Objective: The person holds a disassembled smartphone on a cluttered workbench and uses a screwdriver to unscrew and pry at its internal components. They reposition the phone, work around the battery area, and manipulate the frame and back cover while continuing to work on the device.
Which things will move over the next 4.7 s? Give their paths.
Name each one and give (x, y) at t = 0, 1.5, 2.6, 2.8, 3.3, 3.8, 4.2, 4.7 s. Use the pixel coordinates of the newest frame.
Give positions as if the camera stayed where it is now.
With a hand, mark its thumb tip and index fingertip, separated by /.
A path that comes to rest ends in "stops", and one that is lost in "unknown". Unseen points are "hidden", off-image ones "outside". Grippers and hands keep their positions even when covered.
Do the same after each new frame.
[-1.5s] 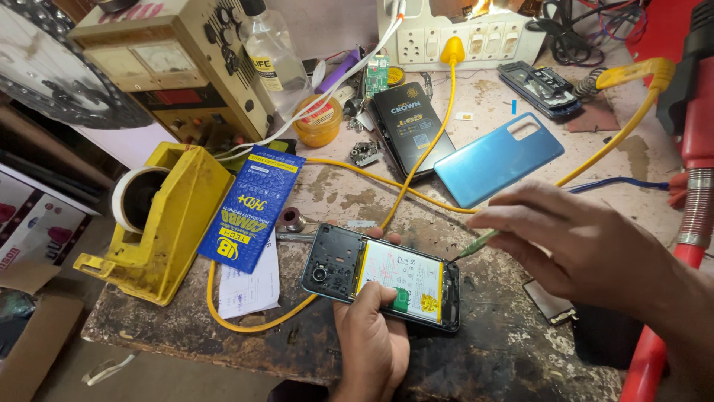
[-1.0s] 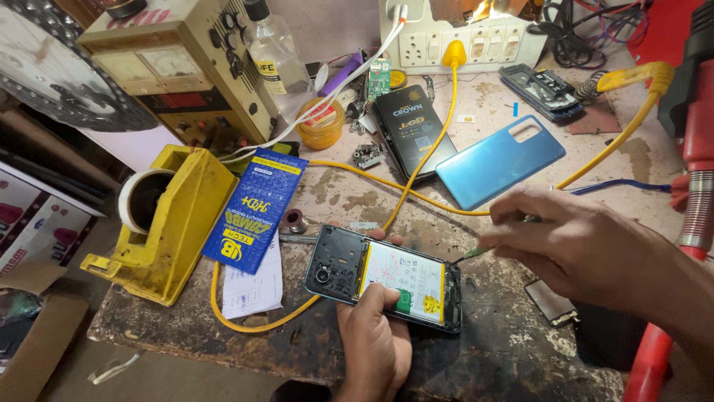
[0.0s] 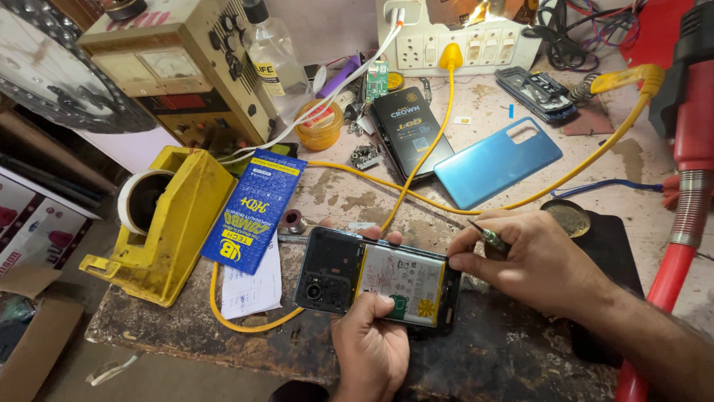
small green screwdriver: (498, 243) (496, 247) (476, 268) (486, 245) (474, 270) (497, 239) (490, 254) (510, 217)
left hand: (387, 307)/(334, 227) (380, 300)/(368, 238) (389, 302)/(367, 236) (380, 298)/(374, 235) (391, 309)/(364, 235) (381, 298)/(371, 232) (385, 304)/(359, 232) (386, 301)/(376, 236)
right hand: (456, 263)/(461, 255) (459, 263)/(455, 270) (469, 276)/(455, 254) (462, 260)/(453, 250) (466, 282)/(454, 260) (464, 256)/(462, 256) (457, 273)/(459, 262) (480, 219)/(471, 230)

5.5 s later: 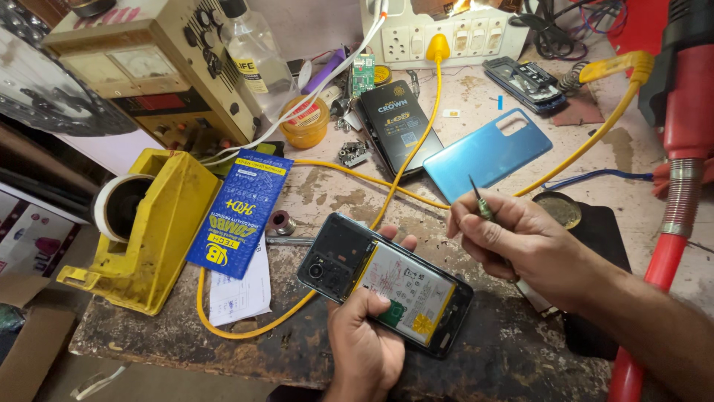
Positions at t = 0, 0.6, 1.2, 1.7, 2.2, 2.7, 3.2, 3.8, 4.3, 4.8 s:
opened smartphone with exposed battery: (385, 285) (389, 285) (396, 285) (397, 287) (396, 287) (407, 288) (413, 289) (411, 286) (415, 286) (427, 285)
small green screwdriver: (488, 214) (580, 164) (463, 263) (511, 196) (554, 166) (470, 248) (495, 209) (497, 217) (479, 235) (478, 244)
left hand: (381, 303)/(368, 232) (384, 298)/(384, 246) (392, 299)/(388, 254) (392, 301)/(389, 253) (393, 300)/(389, 256) (403, 295)/(396, 261) (409, 302)/(411, 240) (401, 263)/(394, 245) (399, 258)/(380, 238) (420, 257)/(383, 232)
right hand: (468, 219)/(458, 239) (558, 157)/(557, 149) (453, 280)/(455, 265) (497, 195)/(482, 206) (554, 153)/(539, 161) (438, 260)/(435, 243) (474, 209)/(462, 225) (457, 237)/(461, 226) (447, 255)/(433, 245) (454, 252)/(458, 242)

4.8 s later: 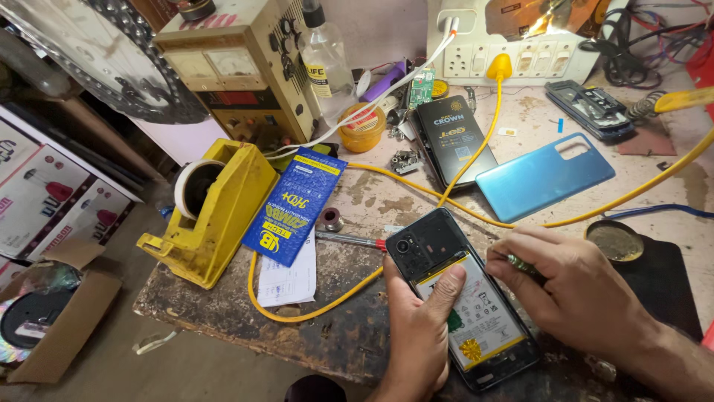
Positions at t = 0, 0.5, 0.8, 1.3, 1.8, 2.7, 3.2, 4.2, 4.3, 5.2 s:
opened smartphone with exposed battery: (462, 298) (465, 300) (462, 303) (461, 303) (468, 303) (474, 307) (475, 307) (469, 312) (470, 312) (482, 315)
small green screwdriver: (521, 264) (543, 237) (561, 225) (646, 207) (533, 250) (562, 239) (521, 268) (570, 223) (577, 218) (531, 244)
left hand: (458, 269)/(422, 240) (463, 273)/(425, 238) (462, 277)/(423, 239) (463, 276)/(426, 243) (469, 278)/(430, 241) (481, 280)/(443, 244) (479, 281)/(436, 239) (475, 283)/(421, 230) (474, 284)/(421, 231) (491, 287)/(438, 232)
right hand: (494, 269)/(499, 259) (518, 240)/(501, 244) (545, 221)/(528, 231) (631, 186)/(627, 183) (496, 255)/(503, 258) (525, 230)/(510, 225) (510, 275)/(495, 245) (545, 210)/(535, 226) (554, 207)/(539, 212) (507, 251)/(505, 236)

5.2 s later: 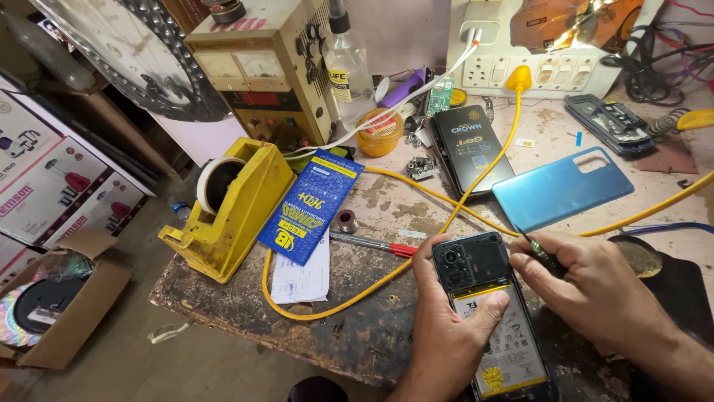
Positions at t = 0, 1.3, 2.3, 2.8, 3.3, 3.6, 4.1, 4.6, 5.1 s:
opened smartphone with exposed battery: (492, 324) (479, 322) (491, 324) (503, 331) (497, 327) (502, 330) (505, 331) (501, 329) (508, 337)
small green screwdriver: (543, 256) (555, 248) (536, 255) (554, 248) (541, 254) (548, 252) (555, 244) (551, 249) (565, 245)
left hand: (502, 296)/(450, 238) (481, 293)/(433, 239) (495, 296)/(448, 239) (513, 309)/(468, 248) (505, 301)/(455, 242) (510, 305)/(461, 245) (516, 307)/(468, 249) (511, 306)/(464, 246) (519, 316)/(477, 252)
right hand: (518, 261)/(517, 246) (514, 245)/(517, 232) (520, 265)/(501, 237) (525, 249)/(502, 248) (522, 268)/(488, 236) (524, 259)/(497, 243) (524, 235)/(501, 249) (524, 254)/(502, 239) (531, 240)/(512, 249)

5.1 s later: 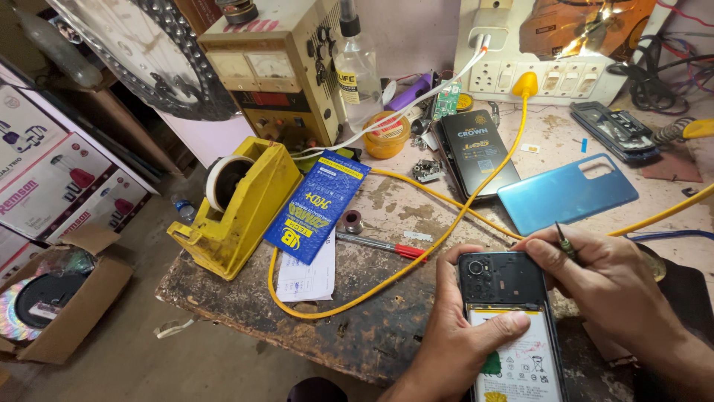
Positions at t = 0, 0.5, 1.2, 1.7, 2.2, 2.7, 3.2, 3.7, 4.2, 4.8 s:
opened smartphone with exposed battery: (511, 341) (502, 346) (508, 339) (510, 340) (510, 342) (511, 338) (529, 333) (442, 267) (448, 276) (446, 274)
small green screwdriver: (569, 250) (580, 243) (592, 247) (573, 252) (580, 256) (593, 254) (576, 253) (553, 260) (553, 267) (559, 266)
left hand: (523, 319)/(481, 255) (516, 322)/(478, 255) (521, 316)/(479, 255) (522, 316)/(483, 253) (525, 321)/(486, 252) (526, 318)/(485, 249) (533, 332)/(501, 259) (422, 258)/(398, 237) (431, 265)/(401, 239) (426, 260)/(398, 238)
right hand: (535, 244)/(515, 253) (555, 227)/(549, 252) (546, 257)/(537, 247) (537, 246)/(543, 253) (538, 243)/(555, 264) (541, 264)/(540, 250) (544, 257)/(532, 269) (533, 273)/(517, 265) (527, 277)/(543, 294) (532, 261)/(529, 287)

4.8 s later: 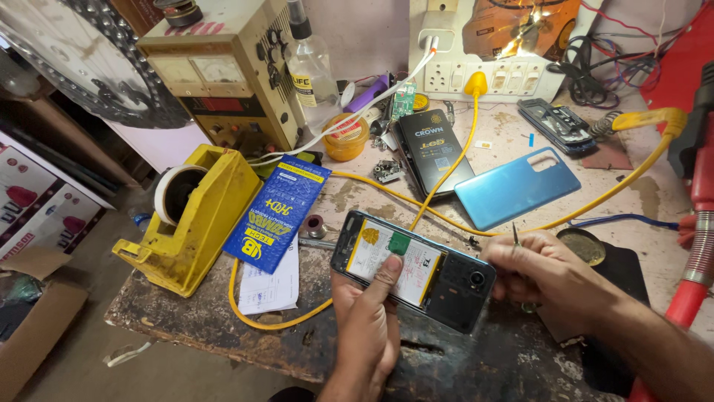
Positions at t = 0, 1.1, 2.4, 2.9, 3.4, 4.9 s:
opened smartphone with exposed battery: (414, 271) (428, 274) (475, 270) (474, 270) (465, 274) (479, 274)
small green screwdriver: (519, 256) (535, 252) (582, 246) (575, 252) (559, 252) (556, 239)
left hand: (394, 260)/(366, 239) (409, 265)/(368, 236) (447, 278)/(417, 240) (451, 280)/(407, 217) (441, 272)/(392, 211) (454, 274)/(413, 219)
right hand: (494, 253)/(493, 278) (497, 263)/(491, 266) (544, 270)/(545, 264) (526, 272)/(547, 276) (526, 272)/(514, 270) (510, 253)/(521, 263)

